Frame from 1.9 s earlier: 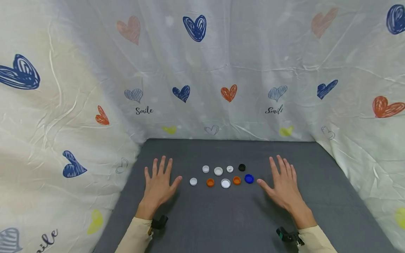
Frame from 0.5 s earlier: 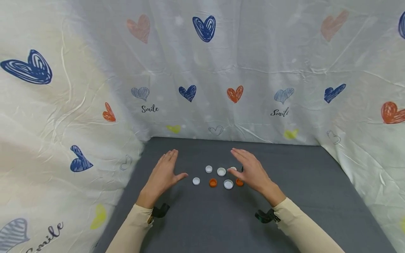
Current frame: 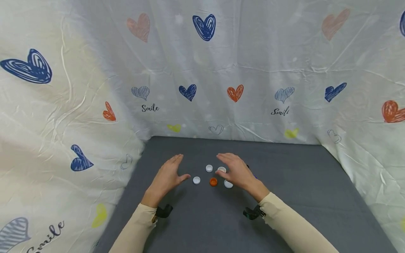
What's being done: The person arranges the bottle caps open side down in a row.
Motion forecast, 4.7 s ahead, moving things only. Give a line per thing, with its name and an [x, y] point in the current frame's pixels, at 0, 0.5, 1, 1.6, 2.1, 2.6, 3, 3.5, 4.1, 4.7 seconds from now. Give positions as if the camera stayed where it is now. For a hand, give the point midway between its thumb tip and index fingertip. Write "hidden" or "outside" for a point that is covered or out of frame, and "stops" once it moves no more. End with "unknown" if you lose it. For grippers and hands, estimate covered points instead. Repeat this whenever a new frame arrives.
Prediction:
small white bottle cap with green logo: [196, 180] [196, 180] [196, 180] [196, 180] [197, 180] [198, 179] [200, 177] [204, 180] [210, 184] [210, 185]
left hand: [185, 166] [189, 171] [191, 176] [193, 179] [194, 181] [195, 180] [196, 178] [201, 181] [206, 186] [206, 186]
right hand: [214, 165] [204, 173] [201, 177] [200, 182] [198, 182] [198, 180] [200, 177] [203, 181] [209, 186] [211, 186]

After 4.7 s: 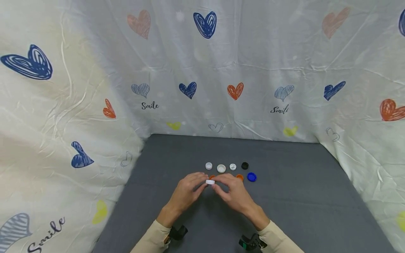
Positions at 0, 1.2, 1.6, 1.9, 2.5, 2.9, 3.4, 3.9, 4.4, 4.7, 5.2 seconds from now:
small white bottle cap with green logo: [210, 182] [209, 184] [201, 188] [195, 192] [192, 197] [192, 200] stops
left hand: [206, 183] [206, 185] [199, 189] [194, 193] [190, 198] [190, 200] [190, 199] [192, 187] [202, 177] [207, 174] [210, 176]
right hand: [211, 183] [208, 186] [200, 189] [194, 193] [192, 198] [192, 200] [192, 201] [201, 188] [214, 176] stops

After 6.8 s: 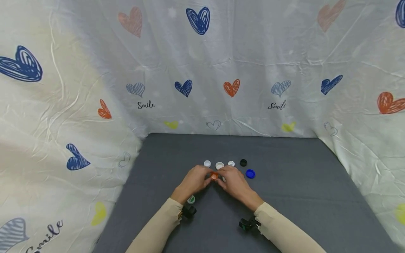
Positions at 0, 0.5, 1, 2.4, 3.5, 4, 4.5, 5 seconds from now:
orange bottle cap: [214, 176] [216, 176] [217, 181] [216, 180] [215, 186] [211, 196] [206, 205] [204, 208]
left hand: [212, 176] [214, 176] [214, 182] [212, 180] [213, 187] [208, 198] [203, 207] [201, 209]
right hand: [214, 178] [215, 177] [216, 182] [219, 180] [216, 187] [210, 199] [205, 207] [203, 209]

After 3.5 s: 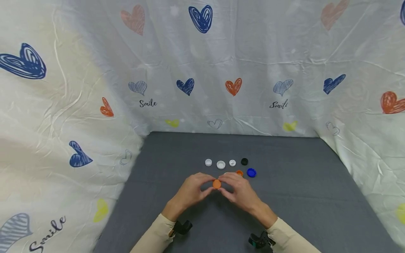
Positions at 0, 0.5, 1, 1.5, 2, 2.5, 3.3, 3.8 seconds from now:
orange bottle cap: [216, 184] [212, 195] [207, 204] stops
left hand: [214, 186] [209, 196] [204, 205] [202, 207] [205, 193] [214, 182] [221, 178] [222, 180]
right hand: [217, 186] [211, 197] [206, 205] [204, 207] [212, 196] [224, 178] [229, 174] [229, 176]

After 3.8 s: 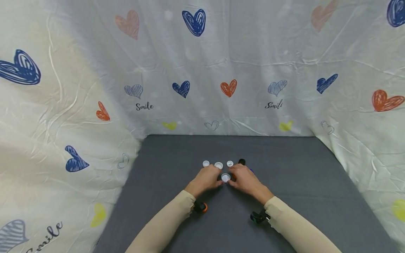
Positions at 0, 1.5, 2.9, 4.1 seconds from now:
left hand: [220, 181] [222, 176] [216, 174] [216, 174]

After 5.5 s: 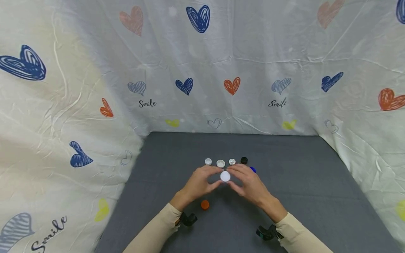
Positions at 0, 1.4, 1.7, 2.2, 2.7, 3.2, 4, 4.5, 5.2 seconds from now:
large white bottle cap: [225, 176] [227, 213] stops
left hand: [222, 178] [222, 214] [221, 211] [222, 187] [230, 175] [233, 175] [234, 175] [234, 175] [234, 171]
right hand: [226, 178] [226, 215] [226, 213] [236, 188] [241, 173] [241, 172] [240, 175] [239, 174] [236, 171]

